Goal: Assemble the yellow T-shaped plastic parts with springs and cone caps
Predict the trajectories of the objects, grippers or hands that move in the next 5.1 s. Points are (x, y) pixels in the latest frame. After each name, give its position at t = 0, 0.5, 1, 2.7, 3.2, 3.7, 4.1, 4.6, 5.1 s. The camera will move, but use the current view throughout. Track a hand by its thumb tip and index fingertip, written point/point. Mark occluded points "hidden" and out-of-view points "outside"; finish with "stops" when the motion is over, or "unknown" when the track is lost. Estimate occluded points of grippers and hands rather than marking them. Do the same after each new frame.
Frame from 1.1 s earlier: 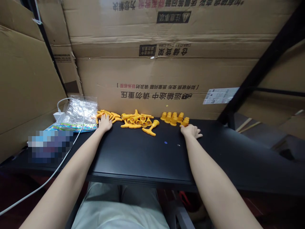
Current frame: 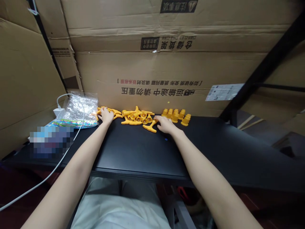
yellow T-shaped plastic handle: (150, 128) (144, 124) (136, 119) (102, 109) (103, 110) (103, 110) hidden hidden hidden
yellow cone cap: (156, 120) (156, 120) (144, 118) (174, 119) (175, 118) (175, 118) (175, 118) hidden hidden
left hand: (110, 112)/(108, 107) (126, 114)/(127, 107) (133, 121)/(134, 114) (107, 112)/(108, 107) (109, 115)/(108, 108) (109, 117)/(106, 109) (110, 116)/(107, 109) (111, 116)/(110, 110) (112, 117)/(113, 114)
right hand: (159, 124)/(153, 120) (157, 122)/(154, 120) (142, 120)/(141, 115) (172, 117)/(174, 118) (174, 121)/(174, 119) unknown

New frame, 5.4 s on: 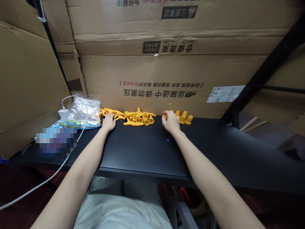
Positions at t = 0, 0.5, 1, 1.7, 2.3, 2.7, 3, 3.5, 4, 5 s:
yellow T-shaped plastic handle: hidden hidden (143, 116) (133, 118) stops
yellow cone cap: hidden hidden (152, 116) (144, 119) stops
left hand: (115, 119)/(113, 114) (115, 118)/(113, 114) (122, 117)/(124, 112) (128, 121)/(132, 111) (129, 120)/(131, 115) (130, 123)/(133, 117) (130, 123)/(132, 117) (130, 123)/(132, 117) (130, 122)/(131, 117) (129, 121)/(130, 116)
right hand: (163, 116)/(162, 113) (146, 121)/(143, 116) (149, 117)/(149, 113) (145, 121)/(141, 122) (140, 124)/(138, 119) (144, 123)/(140, 119) (141, 124)/(137, 120) stops

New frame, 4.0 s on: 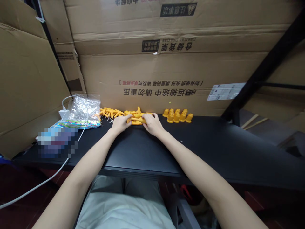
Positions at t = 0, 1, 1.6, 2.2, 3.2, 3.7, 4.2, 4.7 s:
yellow T-shaped plastic handle: (132, 118) (132, 118) (117, 110) (108, 114) hidden hidden hidden hidden
yellow cone cap: (143, 120) (142, 119) (147, 118) (146, 119) (171, 119) (181, 119) stops
left hand: (130, 121)/(132, 116) (129, 120)/(130, 116) (118, 115)/(120, 111) (117, 121)/(112, 113) (113, 117)/(112, 111) (113, 116)/(112, 113) (116, 119)/(117, 113) (114, 111)/(115, 104)

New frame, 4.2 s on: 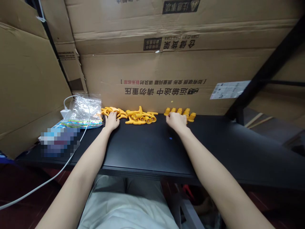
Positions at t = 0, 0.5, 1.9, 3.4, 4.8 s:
yellow T-shaped plastic handle: hidden (133, 113) (129, 112) (131, 113) (123, 109)
left hand: (118, 118)/(118, 112) (116, 111)/(117, 104) (129, 117)/(131, 112) (131, 119)/(133, 112) (124, 115)/(125, 110)
right hand: (166, 116)/(167, 116) (137, 119)/(133, 113) (140, 118)/(137, 116) (143, 119)/(141, 116) (135, 121)/(132, 117)

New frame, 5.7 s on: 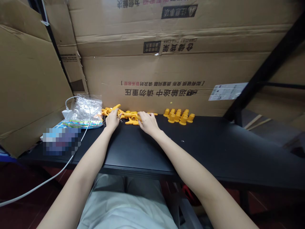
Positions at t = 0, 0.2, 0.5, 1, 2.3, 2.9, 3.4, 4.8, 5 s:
yellow cone cap: (139, 116) (139, 117) (139, 117) (147, 111) (177, 118) (178, 121) stops
left hand: (119, 114)/(119, 109) (121, 118)/(117, 109) (116, 120)/(118, 112) (118, 117)/(118, 113) (118, 119)/(119, 114) (119, 120)/(120, 118) (121, 120)/(118, 113) (127, 117)/(127, 106) (127, 115)/(127, 104)
right hand: (140, 119)/(137, 116) (139, 120)/(136, 116) (139, 120)/(136, 117) (148, 114)/(146, 110) (175, 119)/(181, 114) (159, 115)/(157, 110) (136, 119)/(134, 114) (140, 113)/(145, 112) (137, 114)/(141, 113)

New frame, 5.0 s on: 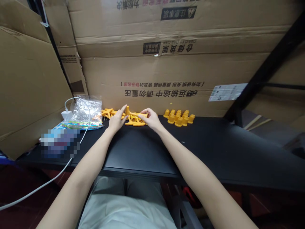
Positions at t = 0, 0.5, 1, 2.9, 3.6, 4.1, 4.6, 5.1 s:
yellow T-shaped plastic handle: (128, 111) (130, 114) (129, 116) (107, 110) (108, 111) stops
yellow cone cap: (144, 116) (140, 119) (141, 117) (171, 117) (176, 122) stops
left hand: (127, 116)/(127, 106) (129, 118)/(131, 112) (129, 120)/(130, 116) (112, 115)/(113, 108) (112, 117)/(113, 112) (117, 118)/(117, 114) stops
right hand: (137, 115)/(141, 114) (138, 122)/(136, 121) (141, 119)/(139, 117) (165, 116)/(167, 113) (153, 120)/(152, 119) (153, 121)/(152, 119) (154, 122)/(151, 119) (155, 121)/(155, 120)

